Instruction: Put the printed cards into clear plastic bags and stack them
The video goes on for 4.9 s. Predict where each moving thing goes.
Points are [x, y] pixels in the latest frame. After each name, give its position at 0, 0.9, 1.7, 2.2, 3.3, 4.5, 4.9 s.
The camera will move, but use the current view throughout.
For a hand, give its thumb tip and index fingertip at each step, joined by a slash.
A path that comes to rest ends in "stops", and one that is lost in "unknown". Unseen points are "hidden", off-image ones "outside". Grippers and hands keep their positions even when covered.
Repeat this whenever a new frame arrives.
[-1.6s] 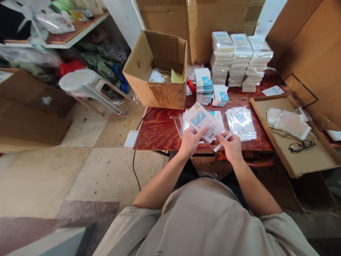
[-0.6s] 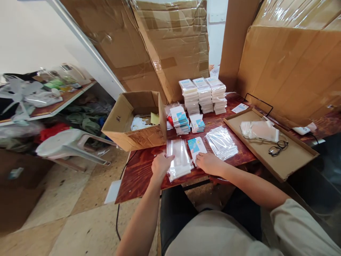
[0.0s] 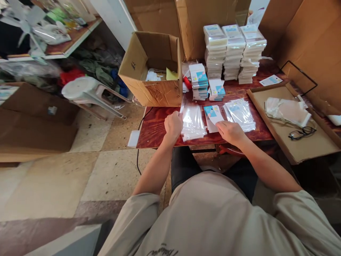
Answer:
printed card: [214, 117] [215, 130] [220, 121] [218, 121] [231, 108] [240, 114] [240, 114]
clear plastic bag: [184, 110] [191, 110] [199, 109] [205, 108] [230, 110] [240, 115] [240, 115]
printed card: hidden [213, 114] [213, 114] [213, 114] [213, 114] [214, 117] [210, 131]
clear plastic bag: hidden hidden hidden hidden [193, 115] [186, 102] [187, 107]
left hand: [181, 114]/[180, 118] [195, 114]/[193, 119] [206, 120]/[205, 124] [209, 120]/[206, 123] [204, 122]/[200, 121] [182, 111]/[184, 115] [192, 110]/[193, 114]
right hand: [220, 127]/[216, 128] [227, 126]/[230, 131] [220, 125]/[215, 127] [216, 129]/[215, 132] [234, 117]/[234, 115] [221, 128]/[220, 131] [225, 127]/[225, 131]

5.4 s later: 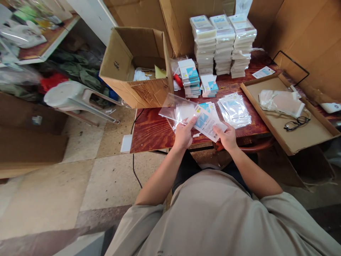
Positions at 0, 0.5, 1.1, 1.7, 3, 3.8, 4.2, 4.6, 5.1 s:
printed card: [207, 123] [210, 128] [196, 117] [229, 100] [232, 108] [232, 108] [232, 108] [232, 108] hidden
clear plastic bag: [180, 112] [181, 116] [193, 116] [229, 103] [232, 110] [232, 110] [232, 110] [232, 110] hidden
printed card: [209, 110] [209, 110] [209, 110] [209, 110] [201, 129] [204, 122] [200, 122] [199, 116] [232, 107]
clear plastic bag: hidden hidden hidden [187, 115] [180, 103] [206, 122] [202, 123] [201, 120] [231, 109]
left hand: [198, 117]/[197, 118] [200, 122]/[199, 126] [198, 122]/[198, 123] [198, 120]/[193, 119] [183, 107]/[183, 113] [199, 121]/[200, 122] [196, 119]/[196, 119] [207, 125]/[204, 123] [188, 117]/[177, 112]
right hand: [214, 125]/[214, 125] [215, 129]/[212, 126] [208, 125]/[211, 129] [235, 109]/[235, 107] [218, 127]/[219, 131] [213, 125]/[212, 125] [212, 132]/[214, 137] [212, 130]/[215, 132] [237, 111]/[240, 103]

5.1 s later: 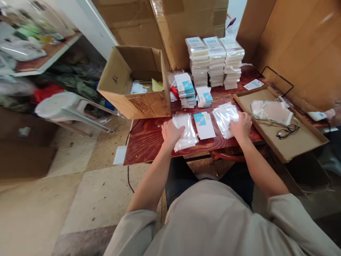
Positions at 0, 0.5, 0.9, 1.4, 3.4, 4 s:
printed card: [204, 125] [203, 124] [206, 113] [207, 130] [229, 118] [228, 119]
clear plastic bag: [185, 129] [182, 129] [176, 118] [176, 120] [227, 119] [228, 120]
left hand: [184, 127]/[174, 122] [177, 126]/[175, 126] [179, 117]/[179, 122] [187, 119]/[186, 124] [183, 128]/[172, 127] [173, 125]/[173, 126]
right hand: [231, 120]/[235, 113] [209, 137]/[209, 139] [220, 121]/[219, 124] [221, 131]/[221, 135] [237, 120]/[241, 117] [211, 137]/[207, 139]

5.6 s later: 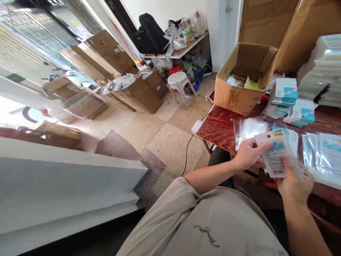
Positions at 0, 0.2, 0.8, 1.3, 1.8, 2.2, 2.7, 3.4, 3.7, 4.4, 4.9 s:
printed card: [277, 151] [271, 150] [279, 142] [335, 153] outside stops
clear plastic bag: [277, 152] [269, 146] [279, 145] [335, 155] outside stops
printed card: hidden hidden hidden [283, 144] [291, 144] [289, 157] [287, 166] [289, 156] [289, 160] [282, 152] [278, 143]
clear plastic bag: hidden hidden hidden [253, 136] [257, 128] [261, 123] [262, 126] [284, 150] [270, 132] [277, 145] [278, 145]
left hand: [273, 142]/[269, 145] [264, 134]/[260, 139] [284, 150]/[279, 148] [253, 131]/[248, 126] [260, 129]/[256, 130] [269, 134]/[259, 138] [267, 133]/[259, 137] [280, 151]/[277, 151] [279, 149]/[273, 150] [272, 143]/[263, 139] [278, 149]/[270, 143]
right hand: [283, 158]/[283, 159] [276, 168]/[277, 168] [286, 159]/[289, 155] [316, 158]/[326, 152] [311, 156]/[305, 161] [315, 165]/[307, 173] [312, 171]/[309, 178] [306, 162]/[294, 157] [293, 162]/[283, 158] [284, 164]/[279, 167] [279, 160]/[281, 170]

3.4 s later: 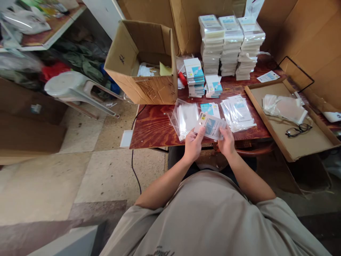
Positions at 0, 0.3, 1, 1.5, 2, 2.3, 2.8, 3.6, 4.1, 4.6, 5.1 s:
printed card: [210, 127] [211, 131] [203, 127] [198, 121] [212, 117] [235, 111] stops
clear plastic bag: [205, 124] [187, 114] [198, 123] [198, 122] [212, 121] [235, 112] stops
printed card: [210, 110] [210, 110] [210, 110] [210, 110] [210, 110] [210, 110] [210, 114] [212, 132] [210, 126] [198, 124] [197, 121]
clear plastic bag: hidden hidden hidden hidden [189, 119] [189, 119] [188, 119] [184, 108] [189, 114] [191, 117] [199, 124]
left hand: [203, 127]/[204, 127] [200, 126]/[200, 128] [194, 123]/[191, 122] [200, 126]/[197, 122] [214, 124]/[211, 122] [190, 118]/[178, 114] [184, 119]/[181, 122] [188, 110]/[187, 117] [202, 122]/[201, 121] [198, 124]/[198, 122] [206, 128]/[204, 124]
right hand: [221, 126]/[217, 125] [213, 130]/[210, 130] [209, 136]/[211, 139] [206, 134]/[214, 140] [222, 126]/[223, 120] [244, 114]/[249, 109] [215, 130]/[215, 131] [222, 132]/[223, 134] [215, 126]/[215, 127] [210, 133]/[212, 139] [210, 131]/[213, 130]

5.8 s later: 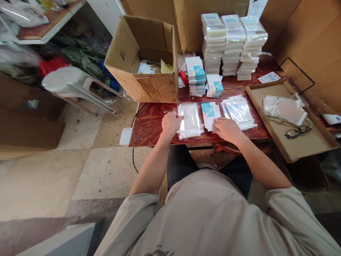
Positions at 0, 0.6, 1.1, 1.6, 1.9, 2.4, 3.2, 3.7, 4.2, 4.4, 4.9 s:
printed card: [211, 114] [200, 133] [209, 121] [207, 124] [204, 127] [196, 129] [195, 132] [192, 138] [191, 136] [190, 132] [186, 125]
clear plastic bag: [189, 119] [181, 106] [184, 107] [189, 109] [191, 112] [185, 108] [186, 113] [184, 111] [184, 113] [186, 114] [197, 123]
left hand: [183, 117]/[179, 120] [184, 109]/[184, 112] [198, 112]/[195, 118] [202, 122]/[199, 121] [197, 120]/[197, 125] [186, 117]/[194, 122] [189, 122]/[196, 129] [179, 115]/[186, 118] [184, 119]/[189, 123] [186, 120]/[190, 124] [202, 127]/[199, 124]
right hand: [212, 131]/[213, 129] [222, 129]/[223, 131] [221, 126]/[221, 128] [213, 130]/[213, 133] [211, 132]/[211, 135] [214, 131]/[212, 133] [211, 133]/[209, 139] [214, 137]/[214, 148] [210, 138]/[207, 139] [209, 137]/[211, 144] [211, 134]/[211, 133]

